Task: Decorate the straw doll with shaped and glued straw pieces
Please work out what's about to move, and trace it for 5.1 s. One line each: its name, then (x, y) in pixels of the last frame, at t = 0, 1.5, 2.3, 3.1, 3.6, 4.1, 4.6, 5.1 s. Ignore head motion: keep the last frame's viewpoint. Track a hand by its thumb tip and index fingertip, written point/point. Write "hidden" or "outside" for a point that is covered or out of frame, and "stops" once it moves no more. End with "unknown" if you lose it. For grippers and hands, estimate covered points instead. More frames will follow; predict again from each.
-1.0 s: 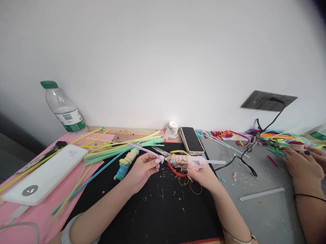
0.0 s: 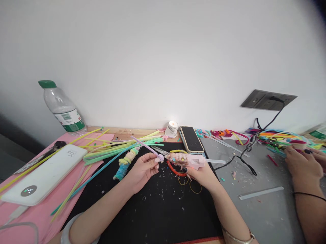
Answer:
pink hot glue gun: (191, 161) (192, 162) (191, 163) (191, 163) (192, 164) (192, 163) (193, 163) (201, 157)
right hand: (183, 167)/(178, 163) (183, 169)/(177, 162) (183, 171)/(181, 168) (184, 171)/(183, 171) (184, 172)/(184, 172) (184, 171)/(184, 171) (184, 172)/(187, 173) (191, 161)/(188, 159)

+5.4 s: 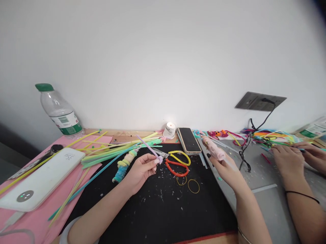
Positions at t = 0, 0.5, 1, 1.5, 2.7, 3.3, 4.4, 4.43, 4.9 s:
lavender pipe cleaner piece: (159, 159) (161, 160) (164, 162) (163, 163) (151, 151) (155, 156) (165, 164) stops
pink hot glue gun: (215, 150) (215, 159) stops
left hand: (159, 161)/(157, 160) (159, 162)/(157, 162) (159, 164)/(160, 166) (162, 164)/(159, 162) (149, 151)/(149, 150) (156, 156)/(153, 157) (161, 164)/(162, 169) (161, 164)/(162, 169) (162, 164)/(160, 164)
right hand: (210, 157)/(206, 150) (215, 161)/(216, 154) (169, 157)/(165, 158) (176, 148)/(180, 153) (159, 167)/(159, 173) (161, 167)/(157, 171) (171, 154)/(170, 159) stops

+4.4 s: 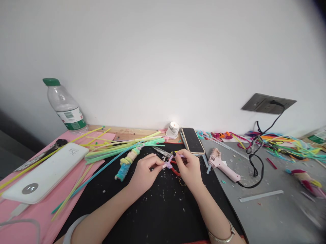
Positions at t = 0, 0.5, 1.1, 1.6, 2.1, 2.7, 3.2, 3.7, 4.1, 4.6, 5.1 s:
lavender pipe cleaner piece: (169, 164) (167, 163) (158, 153) (159, 155) (164, 160) (171, 168) (163, 158) (161, 155) (161, 158) (164, 161) (168, 167)
left hand: (164, 164)/(165, 169) (166, 163)/(163, 164) (157, 154)/(156, 154) (159, 154)/(156, 156) (162, 161)/(160, 165) (167, 169)/(167, 173) (162, 157)/(160, 159) (160, 155)/(157, 158) (161, 157)/(157, 160) (161, 162)/(158, 166) (164, 168)/(162, 173)
right hand: (175, 154)/(174, 159) (177, 153)/(176, 159) (171, 159)/(171, 165) (168, 164)/(166, 168) (169, 162)/(170, 170) (173, 156)/(175, 159) (172, 155)/(176, 162) (172, 159)/(172, 166) (170, 161)/(172, 168) (170, 161)/(175, 169) (172, 159)/(176, 167)

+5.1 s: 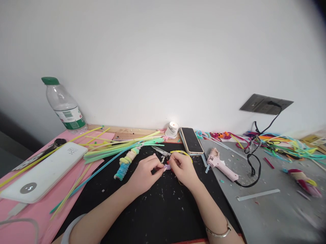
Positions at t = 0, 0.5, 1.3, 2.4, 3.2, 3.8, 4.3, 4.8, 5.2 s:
lavender pipe cleaner piece: (168, 167) (170, 167) (164, 158) (161, 156) stops
left hand: (163, 167)/(161, 172) (165, 167)/(164, 171) (163, 157)/(159, 159) (159, 155)/(157, 157) (157, 156)/(155, 159) (157, 158)/(155, 162) (157, 158)/(156, 162) stops
right hand: (171, 159)/(175, 167) (168, 156)/(173, 161) (170, 155)/(171, 161) (169, 159)/(167, 162) (168, 161)/(164, 160) (168, 160)/(165, 161) (169, 160)/(165, 161) (168, 159)/(167, 160) (169, 160)/(163, 155)

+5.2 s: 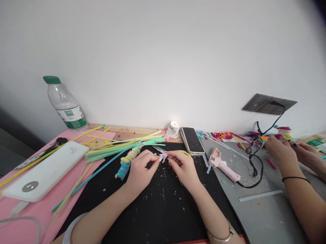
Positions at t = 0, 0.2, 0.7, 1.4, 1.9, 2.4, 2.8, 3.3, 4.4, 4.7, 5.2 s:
lavender pipe cleaner piece: (164, 156) (164, 156) (164, 156) (165, 158) (166, 160) (165, 160) (165, 160) (165, 161) (157, 153) stops
left hand: (158, 159)/(159, 163) (158, 158)/(159, 163) (159, 160)/(161, 164) (160, 163)/(163, 167) (161, 164)/(164, 169) (163, 161)/(160, 165) (165, 161)/(161, 163) (165, 160)/(161, 162) (157, 153)/(154, 152) stops
right hand: (170, 160)/(165, 155) (170, 159)/(165, 154) (168, 158)/(167, 155) (170, 158)/(173, 159) (171, 160)/(174, 158) (168, 158)/(171, 155) (173, 157)/(167, 157) (170, 161)/(168, 160) (174, 152)/(178, 158) (176, 150)/(179, 161) (171, 154)/(174, 159)

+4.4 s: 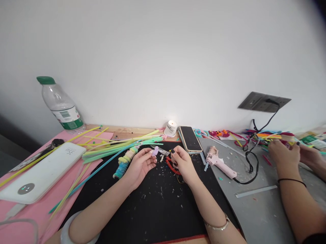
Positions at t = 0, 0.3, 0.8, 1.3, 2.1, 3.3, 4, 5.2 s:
lavender pipe cleaner piece: (155, 152) (154, 152) (154, 151) (153, 152) (160, 156) (162, 155) (161, 157) (152, 147)
left hand: (155, 152)/(152, 152) (154, 152)/(151, 151) (153, 151)/(150, 150) (153, 151)/(150, 150) (159, 155)/(156, 155) (160, 158)/(159, 157) (158, 158)/(158, 152) (150, 147)/(150, 146)
right hand: (171, 150)/(175, 156) (174, 148)/(176, 160) (168, 153)/(172, 158) (174, 148)/(179, 161) (162, 160)/(165, 161) (163, 160)/(164, 160) (165, 158)/(163, 154) (209, 144)/(206, 147)

